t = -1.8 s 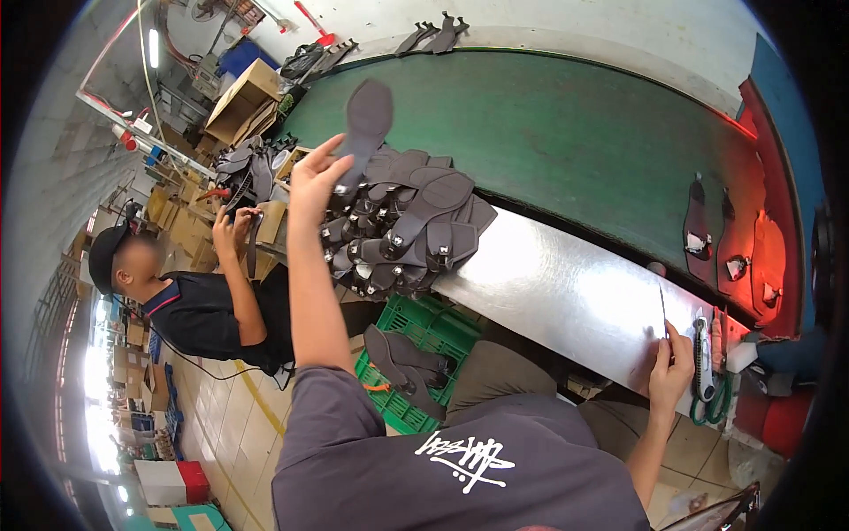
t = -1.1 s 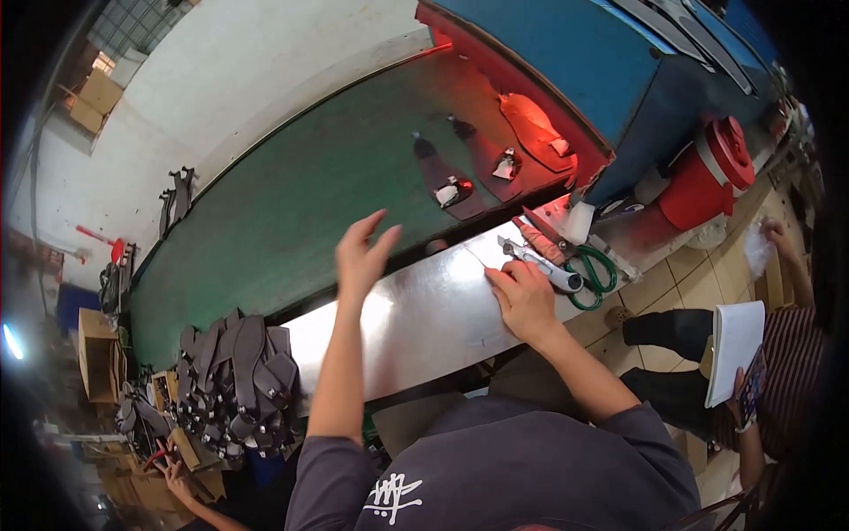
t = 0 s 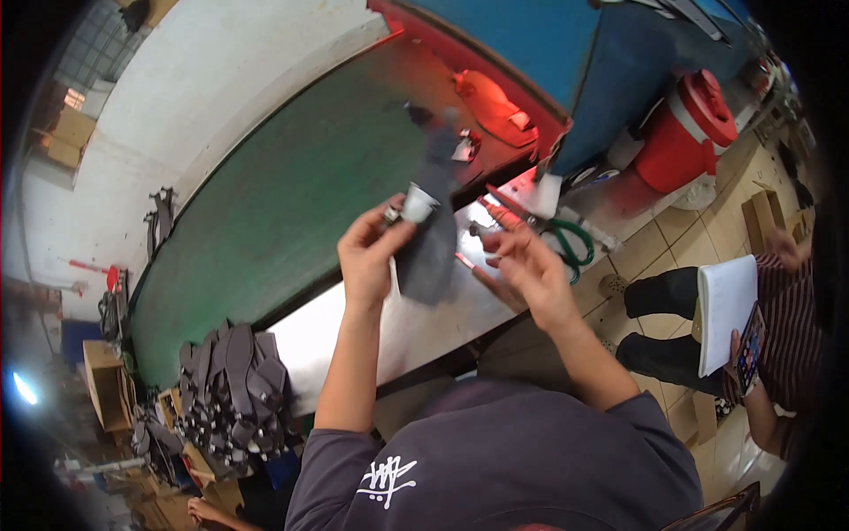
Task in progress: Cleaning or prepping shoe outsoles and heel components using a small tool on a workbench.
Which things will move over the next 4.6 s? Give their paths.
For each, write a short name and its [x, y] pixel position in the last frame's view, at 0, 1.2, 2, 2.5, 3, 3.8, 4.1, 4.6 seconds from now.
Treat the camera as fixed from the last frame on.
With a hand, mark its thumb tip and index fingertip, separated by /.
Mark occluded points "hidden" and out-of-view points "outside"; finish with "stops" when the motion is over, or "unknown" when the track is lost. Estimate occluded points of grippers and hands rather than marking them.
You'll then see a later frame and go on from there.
dark shoe outsole: [430, 226] [427, 349] [427, 353] [419, 361] [430, 354] [430, 350] [441, 360] [438, 356]
black shoe heel: [414, 206] [380, 351] [386, 353] [395, 361] [400, 352] [401, 348] stops
left hand: [408, 229]/[398, 204] [380, 361]/[370, 333] [391, 368]/[379, 340] [387, 377]/[387, 351] [397, 366]/[398, 335] [403, 363]/[399, 331] [405, 361]/[407, 333] [405, 358]/[409, 332]
right hand: [499, 269]/[498, 254] [435, 366]/[416, 337] [439, 364]/[414, 341] [437, 368]/[410, 347] [433, 361]/[416, 341] [439, 360]/[425, 357] [440, 378]/[431, 363] [438, 376]/[434, 366]

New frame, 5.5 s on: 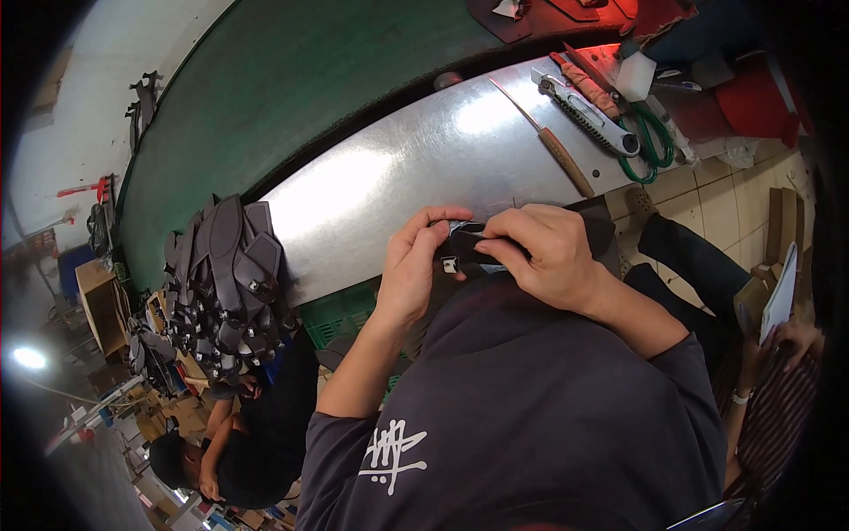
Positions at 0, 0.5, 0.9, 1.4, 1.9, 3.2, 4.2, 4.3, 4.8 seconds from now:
wooden-handled awl: [547, 137] [547, 137] [547, 137] [533, 125] [467, 263] [473, 249] [444, 293] [458, 246] [455, 256]
dark shoe outsole: [480, 246] [475, 252] [476, 257] [414, 177] [462, 162] [494, 148] [445, 144] [394, 131] [400, 140]
black shoe heel: [450, 255] [443, 264] [447, 270] [366, 255] [411, 245] [431, 223] [405, 243] [425, 245] [430, 249]
left hand: [442, 225]/[464, 215] [452, 235]/[464, 227] [454, 239]/[463, 235] [350, 242]/[358, 219] [405, 204]/[419, 205] [369, 181]/[426, 195] [334, 200]/[402, 201] [363, 193]/[415, 204] [349, 201]/[420, 215]
right hand: [490, 243]/[498, 234] [486, 250]/[488, 229] [487, 247]/[486, 236] [536, 149]/[532, 114] [481, 264]/[456, 213] [480, 259]/[469, 203] [464, 292]/[460, 288] [479, 252]/[478, 247] [471, 260]/[471, 256]

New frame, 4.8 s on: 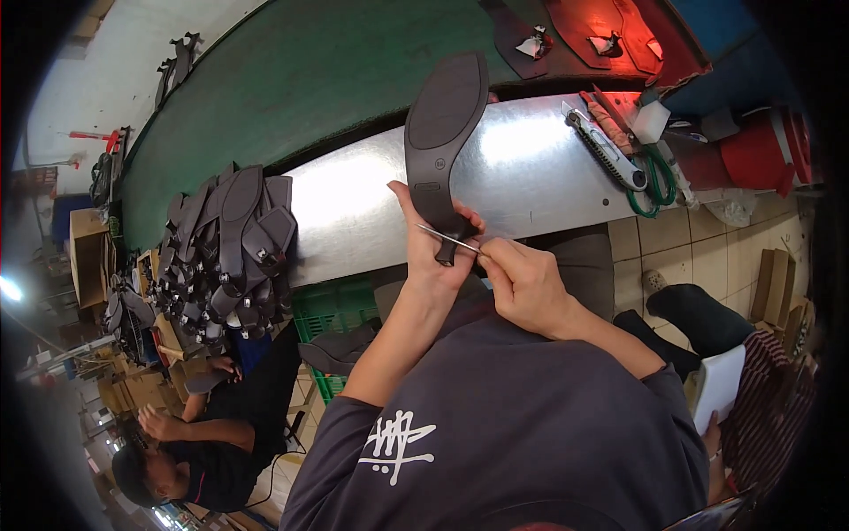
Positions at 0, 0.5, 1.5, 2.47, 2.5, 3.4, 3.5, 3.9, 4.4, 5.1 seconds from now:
wooden-handled awl: [476, 251] [492, 230] [578, 156] [571, 156] stops
dark shoe outsole: [440, 139] [370, 125] hidden hidden hidden hidden hidden hidden hidden hidden
black shoe heel: [450, 244] [362, 198] hidden hidden hidden hidden hidden hidden hidden hidden
dark shoe outsole: [516, 40] [516, 40] [516, 40] [487, 41] [492, 43] [423, 74] [418, 77] [517, 198] [520, 211] [526, 211]
black shoe heel: [535, 45] [535, 45] [535, 45] [513, 31] [517, 34] [421, 55] [415, 56] [494, 178] [458, 205] [465, 206]
left hand: [381, 186]/[446, 211] [311, 167]/[359, 165] [238, 130]/[231, 122] [497, 43]/[482, 31] [497, 44]/[483, 31] [415, 61]/[405, 45] [411, 64]/[397, 47] [468, 195]/[470, 163] [445, 214]/[443, 178] [425, 191]/[447, 176]
right hand: [488, 259]/[489, 255] [502, 245]/[500, 238] [556, 171]/[548, 146] [523, 203]/[518, 179] [522, 204]/[517, 179] [535, 189]/[527, 171] [535, 189]/[530, 171] [564, 143]/[529, 121] [519, 244]/[526, 179] [525, 249]/[535, 199]

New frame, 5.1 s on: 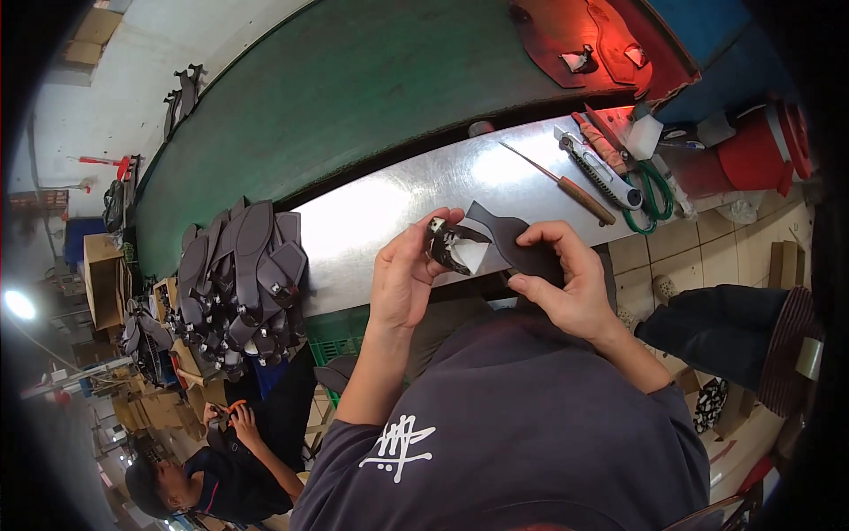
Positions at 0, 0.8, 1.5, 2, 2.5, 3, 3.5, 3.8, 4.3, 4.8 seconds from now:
dark shoe outsole: [517, 244] [502, 264] [503, 266] [504, 267] [500, 276] [506, 268] [494, 270] [500, 280] [492, 276] [493, 281]
black shoe heel: [456, 247] [455, 249] [458, 249] [469, 252] [472, 271] [473, 264] [471, 258] [474, 259] [470, 259] [459, 277]
left hand: [422, 230]/[442, 213] [448, 263]/[443, 224] [456, 269]/[449, 228] [455, 272]/[454, 242] [448, 285]/[458, 265] [450, 276]/[461, 241] [457, 275]/[466, 243] [464, 273]/[470, 243] [456, 274]/[467, 245] [451, 262]/[465, 244]
right hand: [518, 281]/[525, 233] [512, 290]/[505, 244] [514, 288]/[506, 244] [512, 292]/[501, 250] [503, 296]/[492, 258] [504, 283]/[497, 251] [498, 287]/[489, 275] [495, 303]/[491, 281] [488, 298]/[489, 288] [498, 285]/[504, 268]

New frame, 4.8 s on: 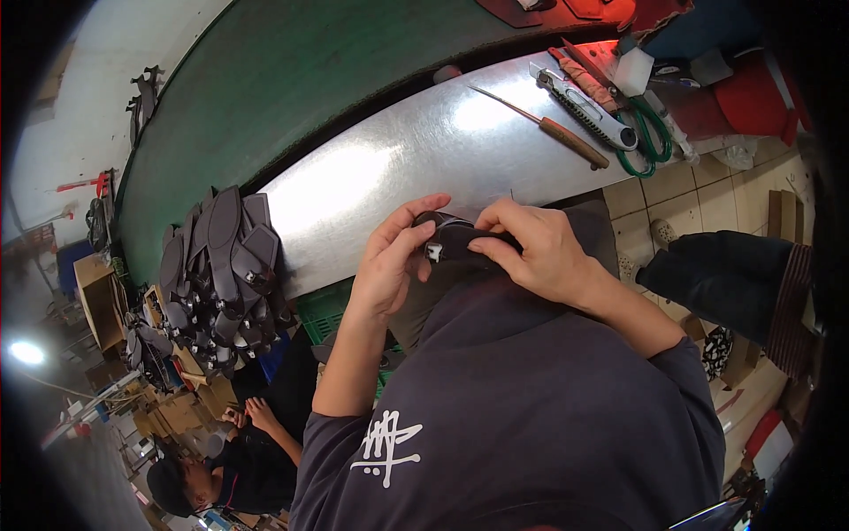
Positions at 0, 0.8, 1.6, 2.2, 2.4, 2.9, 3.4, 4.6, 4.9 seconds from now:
wooden-handled awl: [544, 125] [544, 125] [535, 117] [466, 255] [468, 238] [470, 230] [481, 231] [453, 240] [456, 232]
dark shoe outsole: [471, 243] [472, 253] [402, 161] [446, 136] [452, 141] [458, 147] [487, 152] [345, 182] [355, 167]
black shoe heel: [432, 242] [440, 264] [363, 249] [411, 238] [415, 240] [409, 231] [409, 238] [405, 236] [401, 241]
left hand: [426, 224]/[441, 201] [452, 234]/[457, 230] [350, 233]/[356, 210] [403, 198]/[419, 197] [407, 196]/[427, 197] [370, 193]/[410, 193] [351, 205]/[413, 209] [341, 199]/[394, 200] [330, 202]/[399, 194]
right hand: [482, 244]/[486, 225] [477, 251]/[479, 231] [524, 132]/[518, 105] [474, 258]/[452, 200] [474, 243]/[454, 198] [474, 233]/[453, 203] [472, 227]/[447, 217] [465, 248]/[471, 245] [464, 240]/[471, 239]

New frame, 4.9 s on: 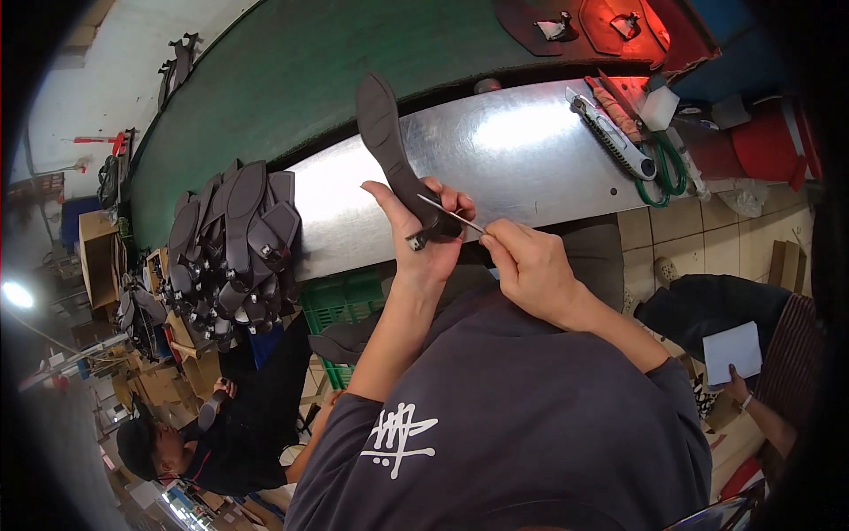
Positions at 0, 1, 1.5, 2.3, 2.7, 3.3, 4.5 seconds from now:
wooden-handled awl: [483, 232] [476, 214] [476, 213] [542, 149] [553, 143] [553, 151] [562, 152]
dark shoe outsole: [394, 157] [441, 157] [440, 140] [181, 245] hidden hidden hidden
black shoe heel: [427, 235] [461, 222] [446, 208] [179, 290] hidden hidden hidden
dark shoe outsole: [529, 27] [529, 27] [529, 27] [529, 27] [529, 27] [523, 4] [521, 7]
black shoe heel: [554, 28] [554, 28] [554, 28] [554, 28] [554, 28] [555, 3] [553, 10]
left hand: [363, 187]/[433, 189] [433, 183]/[473, 182] [431, 172]/[446, 164] [177, 275]/[179, 282] [202, 146]/[202, 139] [539, 21]/[522, 22] [502, 27]/[489, 15]
right hand: [488, 242]/[495, 242] [461, 243]/[452, 197] [462, 228]/[448, 179] [551, 152]/[546, 139] [558, 153]/[553, 134] [544, 175]/[546, 133] [562, 172]/[551, 146]

